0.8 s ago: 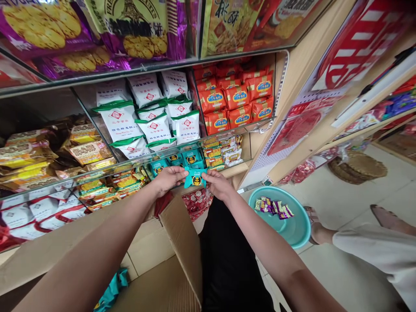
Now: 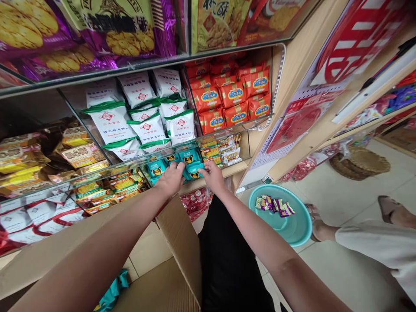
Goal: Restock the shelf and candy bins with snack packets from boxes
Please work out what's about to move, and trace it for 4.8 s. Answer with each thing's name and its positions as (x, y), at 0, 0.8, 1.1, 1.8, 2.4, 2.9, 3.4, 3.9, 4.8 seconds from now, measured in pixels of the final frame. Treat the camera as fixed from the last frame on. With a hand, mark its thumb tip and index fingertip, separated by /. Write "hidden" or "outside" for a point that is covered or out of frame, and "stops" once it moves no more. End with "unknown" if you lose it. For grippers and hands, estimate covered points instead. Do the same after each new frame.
open cardboard box: (130, 264) (130, 264) (130, 264) (113, 268) (101, 281) (86, 297) outside stops
teal snack packet: hidden hidden hidden hidden hidden hidden hidden (102, 301) (135, 286)
left hand: (184, 179)/(187, 166) (183, 177)/(186, 160) (182, 179)/(186, 162) (97, 223)/(105, 214) unknown
right hand: (199, 169)/(202, 166) (203, 171)/(200, 167) (197, 174)/(197, 162) (187, 169)/(189, 169) (178, 180)/(178, 179) (183, 171)/(177, 166) (183, 214)/(178, 212) (196, 241)/(190, 243) (146, 251)/(154, 261)

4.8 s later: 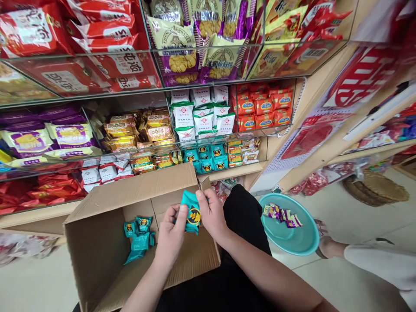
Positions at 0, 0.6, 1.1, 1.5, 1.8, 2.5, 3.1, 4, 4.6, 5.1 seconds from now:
open cardboard box: (143, 234) (143, 234) (147, 232) (146, 228) (147, 229) (147, 229) (147, 228) (144, 220) (154, 204) (175, 201)
teal snack packet: (191, 212) (196, 209) (211, 154) (205, 153) (206, 153) (204, 154) hidden hidden hidden hidden
left hand: (185, 206)/(188, 206) (190, 206)/(187, 204) (168, 169)/(168, 170) (170, 174)/(170, 174) (171, 174)/(171, 176) (171, 174)/(171, 176) (171, 174)/(171, 176) (169, 175)/(170, 177) (181, 166)/(188, 159) (193, 156)/(191, 149)
right hand: (199, 193)/(202, 202) (207, 200)/(208, 206) (217, 156)/(218, 156) (211, 153)/(211, 148) (212, 152)/(211, 149) (206, 153)/(207, 150) (198, 156)/(195, 151) (195, 164)/(193, 153) (209, 155)/(202, 149) (210, 148)/(206, 144)

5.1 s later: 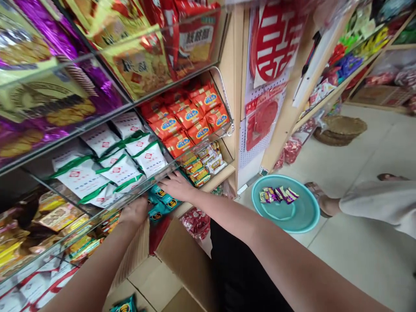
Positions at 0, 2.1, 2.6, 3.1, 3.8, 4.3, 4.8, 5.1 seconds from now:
right hand: (165, 187)/(159, 185) (202, 233)/(206, 229) (202, 232)/(203, 225) (282, 192)/(286, 190) outside (158, 294)/(161, 293) (163, 285)/(177, 301) outside/(150, 311)

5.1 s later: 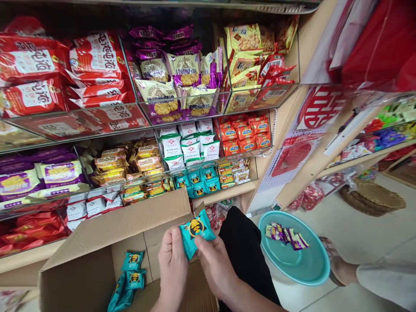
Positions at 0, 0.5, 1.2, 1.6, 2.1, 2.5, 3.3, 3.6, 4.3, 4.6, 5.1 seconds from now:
open cardboard box: (133, 256) (137, 267) (134, 274) (134, 274) (135, 277) (135, 282) (130, 272) (131, 274) (132, 265) stops
teal snack packet: (196, 232) (209, 188) (184, 182) stops
teal snack packet: hidden hidden hidden hidden hidden hidden (136, 275) (154, 264) (173, 254) (180, 247) (189, 233)
left hand: (176, 230)/(183, 231) (172, 223)/(170, 209) (167, 226)/(170, 210) (167, 226)/(170, 209) (168, 226)/(170, 209) (158, 230)/(166, 219) (127, 269)/(132, 262) (150, 268)/(151, 257) (157, 244)/(159, 256) (162, 235)/(164, 248) (169, 226)/(174, 236)
right hand: (198, 238)/(197, 232) (208, 193)/(209, 186) (186, 181)/(186, 174) (187, 183)/(186, 181) (188, 185)/(188, 180) (183, 217)/(180, 208) (187, 221)/(176, 212) (181, 223)/(176, 213) (185, 224)/(190, 241) (193, 218)/(197, 235) (198, 222)/(197, 230)

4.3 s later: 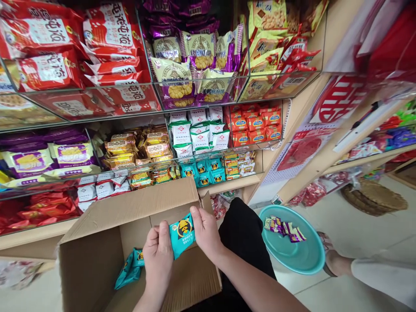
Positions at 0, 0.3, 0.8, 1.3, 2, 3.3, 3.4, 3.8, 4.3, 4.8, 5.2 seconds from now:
teal snack packet: (182, 234) (189, 227) (199, 215) (199, 222) (209, 168) (205, 170) stops
left hand: (167, 225)/(168, 236) (172, 216)/(173, 229) (179, 209)/(182, 219) (195, 211)/(195, 215) (190, 206)/(186, 190) (189, 208)/(186, 191) (189, 207)/(185, 191) (189, 208)/(185, 191) stops
right hand: (194, 208)/(198, 224) (201, 203)/(204, 219) (206, 207)/(205, 215) (199, 234)/(198, 222) (214, 170)/(213, 163) (209, 171)/(209, 165) (205, 174)/(205, 167) (203, 178)/(198, 168) (204, 179)/(201, 169) (196, 180)/(191, 169) (197, 182)/(192, 171)

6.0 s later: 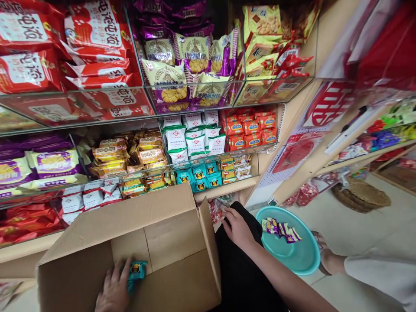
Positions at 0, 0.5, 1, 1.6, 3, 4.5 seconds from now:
teal snack packet: (129, 282) (131, 275) (188, 249) (196, 244) (213, 168) (211, 171)
left hand: (120, 287)/(130, 262) (129, 278)/(131, 268) (175, 241)/(178, 250) (187, 239)/(179, 222) (172, 204)/(170, 204) (171, 205)/(170, 205)
right hand: (226, 221)/(221, 217) (221, 217)/(217, 217) (197, 226)/(202, 242) (207, 257)/(199, 236) (217, 168)/(219, 165) (205, 182)/(205, 169)

